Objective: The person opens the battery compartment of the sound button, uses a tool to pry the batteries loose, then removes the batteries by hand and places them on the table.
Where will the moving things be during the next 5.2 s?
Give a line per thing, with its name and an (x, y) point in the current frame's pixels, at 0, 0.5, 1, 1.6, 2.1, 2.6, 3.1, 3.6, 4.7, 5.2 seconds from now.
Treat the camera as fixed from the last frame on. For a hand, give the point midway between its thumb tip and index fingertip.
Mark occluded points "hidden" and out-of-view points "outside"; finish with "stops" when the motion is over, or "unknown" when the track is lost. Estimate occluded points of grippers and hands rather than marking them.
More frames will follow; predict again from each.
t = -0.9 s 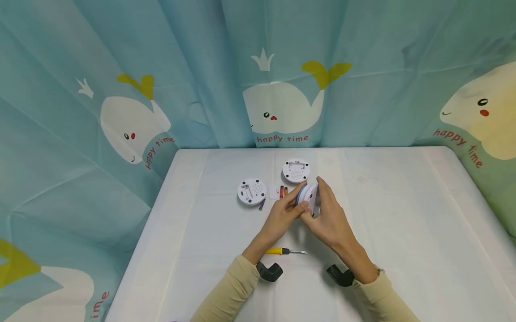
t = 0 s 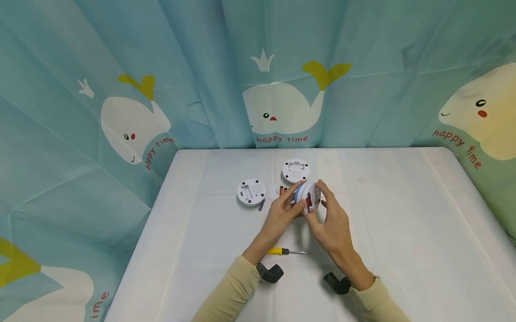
round white and blue sound button: (306, 197) (305, 197) (304, 197) (303, 198) (302, 199) (294, 202) (286, 200) (281, 198) (268, 201) (265, 202)
white battery cover: (313, 199) (313, 201) (314, 200) (312, 201) (313, 200) (321, 199) (325, 204) (325, 206) hidden (327, 208)
red AAA battery: (310, 200) (309, 202) (308, 201) (306, 201) (304, 202) (295, 203) (286, 203) (278, 201) (265, 203) (262, 204)
red AAA battery: hidden (306, 203) (306, 203) (304, 204) (302, 204) (291, 205) (282, 204) (274, 204) (262, 205) (258, 207)
left hand: (305, 191) (302, 191) (302, 190) (300, 191) (298, 191) (288, 192) (278, 191) (269, 190) (257, 195) (254, 195)
right hand: (316, 197) (317, 202) (320, 200) (318, 198) (318, 199) (327, 200) (334, 203) (335, 205) (319, 212) (295, 226)

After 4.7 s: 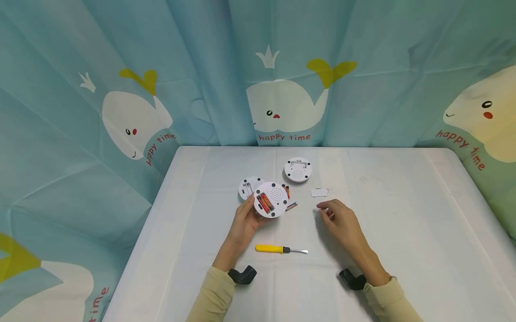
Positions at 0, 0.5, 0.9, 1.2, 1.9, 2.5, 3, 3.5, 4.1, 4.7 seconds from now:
round white and blue sound button: (270, 199) (267, 200) (267, 200) (266, 200) (265, 200) (267, 200) (274, 201) (275, 202) (282, 204) (283, 204)
yellow-handled screwdriver: (281, 250) (281, 250) (281, 250) (281, 250) (271, 250) (281, 244) (304, 229) (323, 219) (330, 215) (326, 215)
red AAA battery: (267, 201) (264, 203) (264, 202) (263, 202) (262, 203) (264, 203) (271, 204) (274, 205) (281, 207) (282, 207)
red AAA battery: (264, 204) (260, 205) (260, 205) (259, 205) (259, 205) (261, 205) (268, 207) (272, 209) (279, 212) (279, 212)
left hand: (259, 194) (256, 193) (256, 194) (256, 194) (255, 194) (257, 194) (261, 196) (263, 198) (269, 200) (271, 200)
right hand: (321, 211) (296, 225) (280, 240) (271, 247) (266, 251) (275, 243) (304, 221) (327, 212) stops

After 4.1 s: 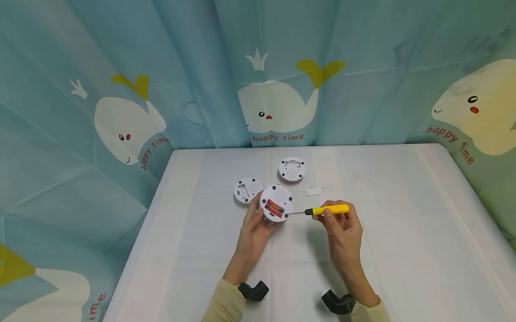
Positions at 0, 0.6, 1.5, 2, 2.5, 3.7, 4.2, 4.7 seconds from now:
yellow-handled screwdriver: (320, 211) (317, 211) (314, 212) (309, 216) (306, 218) (290, 225) (291, 230) (295, 232)
left hand: (263, 200) (265, 200) (262, 199) (257, 198) (255, 197) (257, 199) (260, 200) (251, 198)
right hand: (327, 209) (324, 210) (322, 215) (319, 221) (316, 224) (297, 232) (299, 235) (307, 237)

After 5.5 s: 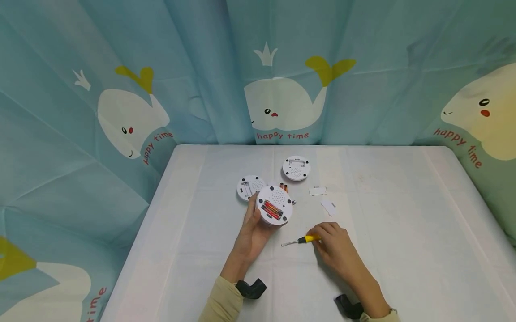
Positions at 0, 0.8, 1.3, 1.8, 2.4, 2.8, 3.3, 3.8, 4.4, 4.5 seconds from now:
round white and blue sound button: (274, 206) (281, 208) (284, 213) (287, 216) (289, 216) (288, 217) (288, 217) (286, 217) (277, 213) (274, 211)
red AAA battery: (273, 208) (283, 212) (290, 216) (294, 220) (297, 221) (295, 220) (295, 222) (293, 221) (297, 215) (300, 211)
red AAA battery: (271, 213) (282, 216) (289, 221) (293, 225) (294, 226) (294, 227) (292, 227) (290, 226) (281, 222) (278, 220)
left hand: (262, 197) (274, 207) (280, 216) (285, 220) (287, 222) (286, 221) (284, 220) (280, 218) (272, 215) (269, 214)
right hand: (311, 240) (302, 230) (299, 224) (297, 224) (299, 226) (299, 225) (297, 226) (297, 225) (300, 218) (303, 215)

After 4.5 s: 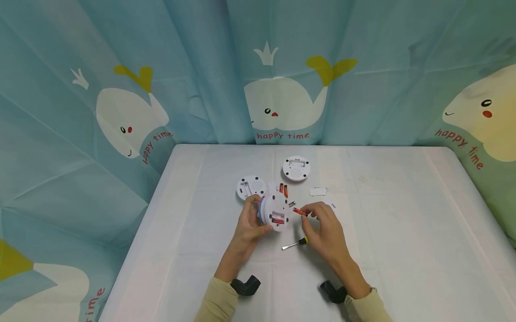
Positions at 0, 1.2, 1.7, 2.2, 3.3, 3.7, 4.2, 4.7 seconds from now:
round white and blue sound button: (274, 212) (270, 210) (269, 210) (268, 208) (276, 210) (279, 216) (285, 224) (293, 231)
yellow-handled screwdriver: (305, 241) (305, 241) (305, 241) (305, 241) (310, 242) (318, 239) (320, 221) (318, 215)
red AAA battery: (278, 221) (273, 219) (272, 219) (267, 217) (268, 217) (272, 219) (278, 227) (285, 233)
left hand: (269, 214) (264, 213) (263, 211) (259, 203) (265, 199) (271, 202) (279, 211) (287, 214)
right hand: (303, 216) (303, 211) (303, 212) (303, 218) (306, 246) (314, 242) (314, 225) (311, 219)

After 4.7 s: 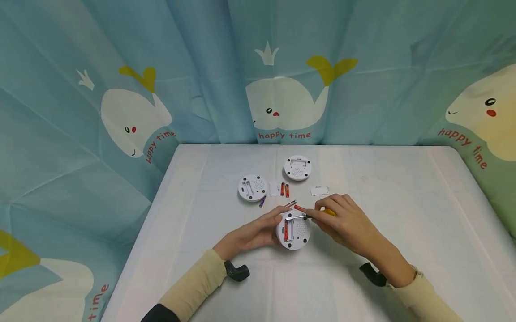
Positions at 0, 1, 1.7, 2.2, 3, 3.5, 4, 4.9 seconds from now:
round white and blue sound button: (293, 230) (296, 231) (297, 243) (296, 245) (297, 244) (296, 242) (293, 239) (280, 218)
yellow-handled screwdriver: (318, 214) (318, 208) (315, 210) (315, 212) (314, 216) (314, 222) (319, 226) (322, 237)
red AAA battery: (286, 232) (289, 231) (288, 239) (287, 241) (290, 238) (289, 237) (285, 235) (270, 217)
left hand: (288, 212) (291, 212) (294, 224) (296, 225) (297, 225) (293, 222) (290, 218) (272, 202)
right hand: (311, 218) (316, 210) (315, 214) (313, 218) (308, 222) (308, 223) (313, 226) (315, 238)

